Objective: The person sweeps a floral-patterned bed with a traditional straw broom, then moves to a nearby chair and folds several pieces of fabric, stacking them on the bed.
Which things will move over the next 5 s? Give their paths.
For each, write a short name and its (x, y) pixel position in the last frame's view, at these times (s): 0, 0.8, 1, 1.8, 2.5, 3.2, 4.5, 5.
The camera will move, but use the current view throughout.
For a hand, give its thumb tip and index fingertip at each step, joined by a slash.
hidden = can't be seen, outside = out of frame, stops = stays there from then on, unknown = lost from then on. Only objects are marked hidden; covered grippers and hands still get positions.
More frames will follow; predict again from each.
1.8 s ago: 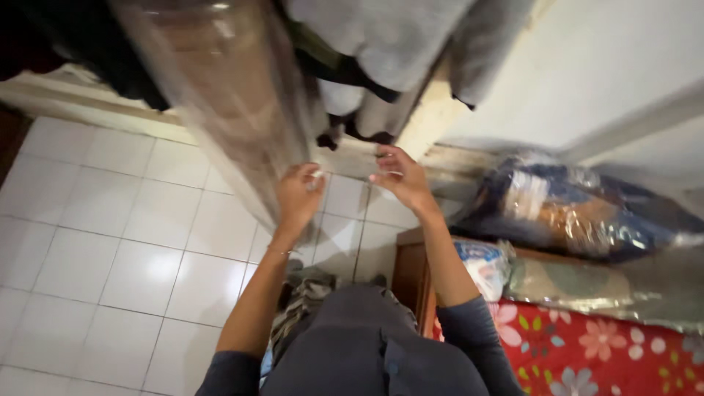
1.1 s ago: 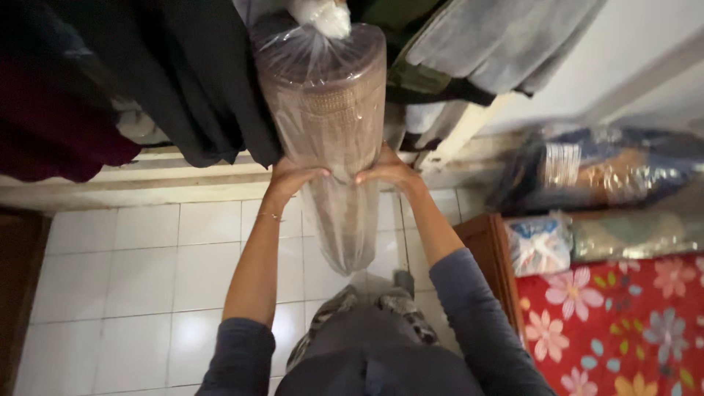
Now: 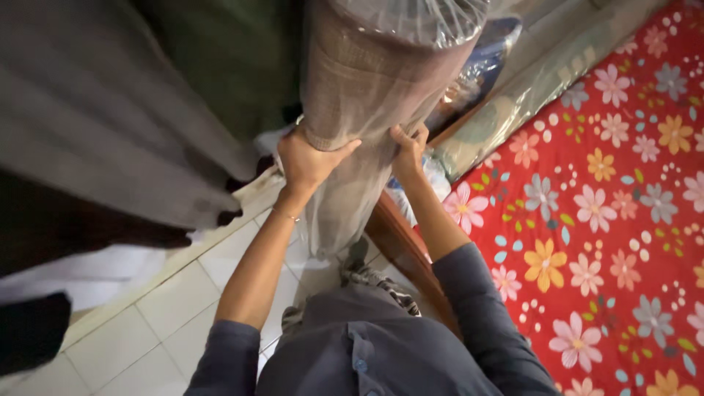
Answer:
plastic-wrapped rolled brown mat: (363, 110) (370, 39) (357, 50) (348, 116) stops
left hand: (358, 142)/(326, 126) (391, 15)/(360, 10) (380, 22)/(349, 18) (409, 41)/(367, 1) (443, 233)/(465, 187) (383, 371)/(408, 356) outside outside
right hand: (395, 129)/(406, 116) (412, 13)/(418, 8) (395, 20)/(399, 22) (410, 63)/(429, 42) (452, 270)/(458, 269) outside outside outside

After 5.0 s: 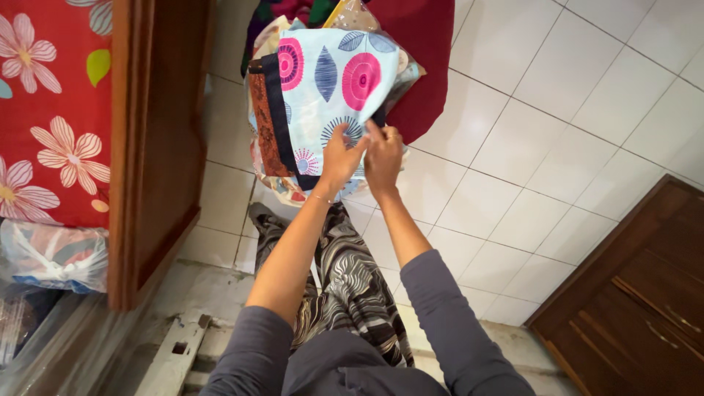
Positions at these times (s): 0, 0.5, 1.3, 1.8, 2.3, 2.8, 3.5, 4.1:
pale blue cloth with pink circles and leaves: (333, 93) (339, 96) (305, 99) (149, 241) (19, 354) outside outside outside
navy folded cloth: (276, 110) (276, 110) (268, 114) (238, 177) (192, 226) (87, 231) outside outside
brown and black batik cloth: (262, 119) (262, 119) (257, 121) (160, 148) (79, 168) outside outside outside
left hand: (367, 139)/(345, 125) (353, 142)/(341, 135) (350, 143)/(318, 116) (234, 215)/(239, 198) (140, 293)/(142, 254) (21, 303)/(5, 269) outside outside
right hand: (369, 140)/(370, 120) (374, 123)/(387, 109) (335, 142)/(342, 118) (243, 270)/(232, 252) (247, 155)/(241, 152) (156, 149)/(128, 114) outside outside

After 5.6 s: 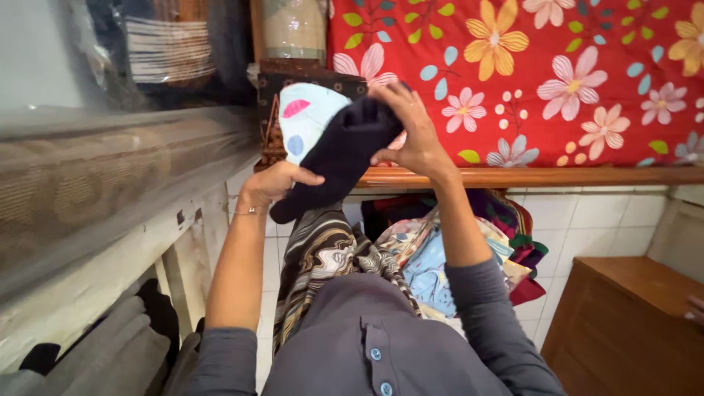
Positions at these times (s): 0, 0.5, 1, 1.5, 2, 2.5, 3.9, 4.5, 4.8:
pale blue cloth with pink circles and leaves: (306, 119) (319, 126) (231, 184) (271, 168) (352, 189) (253, 166) (277, 183) (266, 180) (255, 175)
navy folded cloth: (341, 152) (346, 167) (411, 145) (386, 169) (382, 147) (370, 135) (324, 120) (313, 117) (315, 71)
left hand: (319, 178)/(324, 179) (327, 169)/(339, 148) (330, 177)/(338, 123) (355, 179)/(383, 168) (350, 161)/(363, 156) (292, 170)/(278, 154) (283, 140)/(273, 134) (272, 151)/(243, 143) (269, 204)/(254, 187)
right hand: (369, 163)/(375, 87) (398, 152)/(395, 139) (361, 149)/(363, 137) (380, 181)/(392, 160) (400, 170)/(407, 159) (428, 148)/(433, 139) (363, 142)/(375, 136) (366, 144)/(373, 132) (344, 158)/(341, 130)

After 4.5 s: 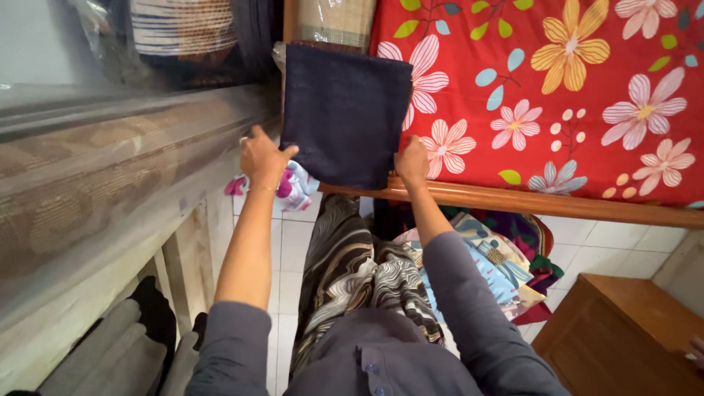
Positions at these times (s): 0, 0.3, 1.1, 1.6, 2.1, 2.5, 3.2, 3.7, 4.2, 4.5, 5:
pale blue cloth with pink circles and leaves: (284, 187) (275, 193) (341, 180) (338, 127) (338, 123) (329, 102) stops
navy folded cloth: (344, 116) (354, 62) stops
blue tree-print cloth: (489, 275) (489, 275) (489, 275) (489, 275) (489, 275) (489, 275) (470, 292) (454, 278) (459, 286) (452, 300) (493, 317)
left hand: (293, 151)/(260, 139) (287, 225)/(271, 204) (276, 194)/(284, 183) (275, 123)/(252, 103) (341, 169)/(345, 140) (411, 202)/(407, 183) (436, 277)/(446, 267) (443, 249)/(462, 235) (458, 269)/(467, 247) (461, 320)/(457, 310) (508, 358)/(511, 335)
right hand: (398, 151)/(409, 137) (379, 180)/(381, 147) (416, 200)/(396, 186) (408, 134)/(429, 108) (391, 175)/(387, 156) (435, 246)/(440, 236) (441, 303)/(465, 297) (443, 324)/(443, 318) (437, 324)/(442, 320) (406, 304)/(407, 300) (456, 319)/(453, 298)

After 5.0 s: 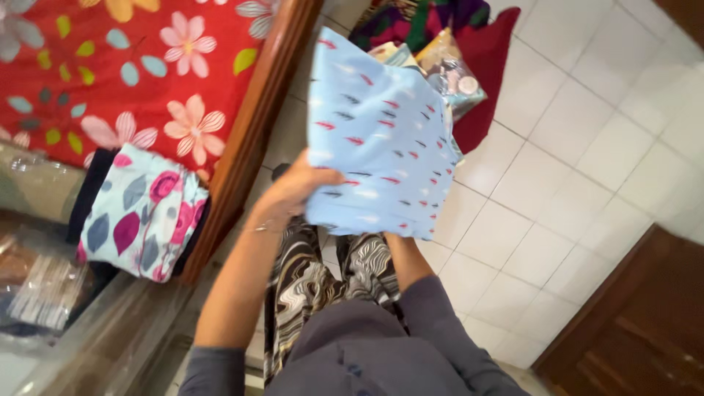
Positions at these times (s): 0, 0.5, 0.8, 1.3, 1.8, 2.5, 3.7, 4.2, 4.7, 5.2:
blue tree-print cloth: (380, 141) (179, 196) (118, 219) (150, 213) (152, 214) (138, 219) stops
cream floral cloth: (396, 55) (396, 55) (396, 55) (396, 55) (396, 55) (396, 55) (384, 129) (356, 135) (297, 155) (218, 192)
bundle of cream floral cloths: (343, 170) (343, 170) (343, 170) (343, 170) (343, 170) (343, 170) (393, 181) (332, 124) (270, 143) (149, 191)
left hand: (342, 180)/(348, 151) (164, 265)/(150, 238) (121, 288)/(108, 276) (155, 267)/(155, 270) (185, 222)/(143, 218) (297, 165)/(289, 159) (370, 171)/(347, 167) (340, 162)/(342, 156) (242, 196)/(253, 178) (108, 227)/(121, 211)
right hand: (388, 175)/(363, 169) (253, 154)/(243, 140) (172, 185)/(163, 167) (182, 183)/(187, 169) (204, 174)/(208, 162) (382, 160)/(383, 154) (423, 162)/(420, 146) (353, 197)/(336, 169) (351, 144)/(355, 114) (280, 158)/(274, 158)

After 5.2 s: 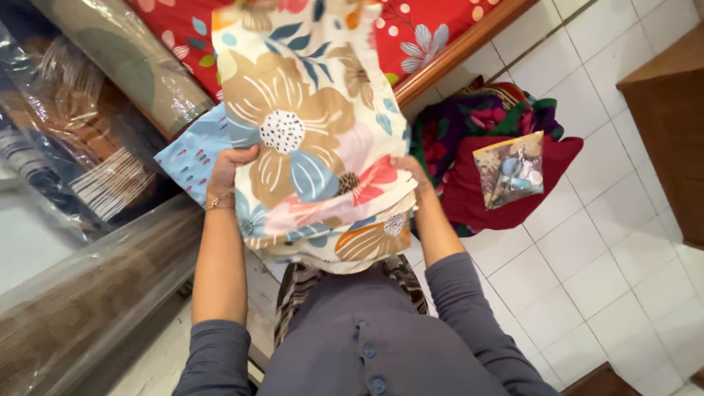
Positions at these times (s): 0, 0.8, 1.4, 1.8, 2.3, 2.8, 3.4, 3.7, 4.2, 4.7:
cream floral cloth: (324, 165) (312, 83) (222, 135) (159, 113) (92, 133) (195, 62) (285, 104) (295, 104) (288, 5) (338, 67)
bundle of cream floral cloths: (313, 137) (326, 79) (352, 30) outside (286, 39) outside stops
left hand: (254, 149)/(267, 142) (302, 105)/(313, 101) (171, 132)/(185, 124) (106, 166)/(123, 136) (73, 179)/(83, 140) (152, 75)/(187, 41) (246, 88)/(268, 78) (184, 113)/(229, 89) (224, 47)/(231, 46) (326, 140)/(318, 147)
right hand: (390, 161)/(380, 160) (345, 83)/(352, 63) (380, 43)/(385, 24) (344, 27)/(341, 9) (363, 93)/(365, 78) (355, 59)/(329, 76) (333, 98)/(319, 80) (372, 55)/(350, 64) outside (390, 28)/(394, 0)

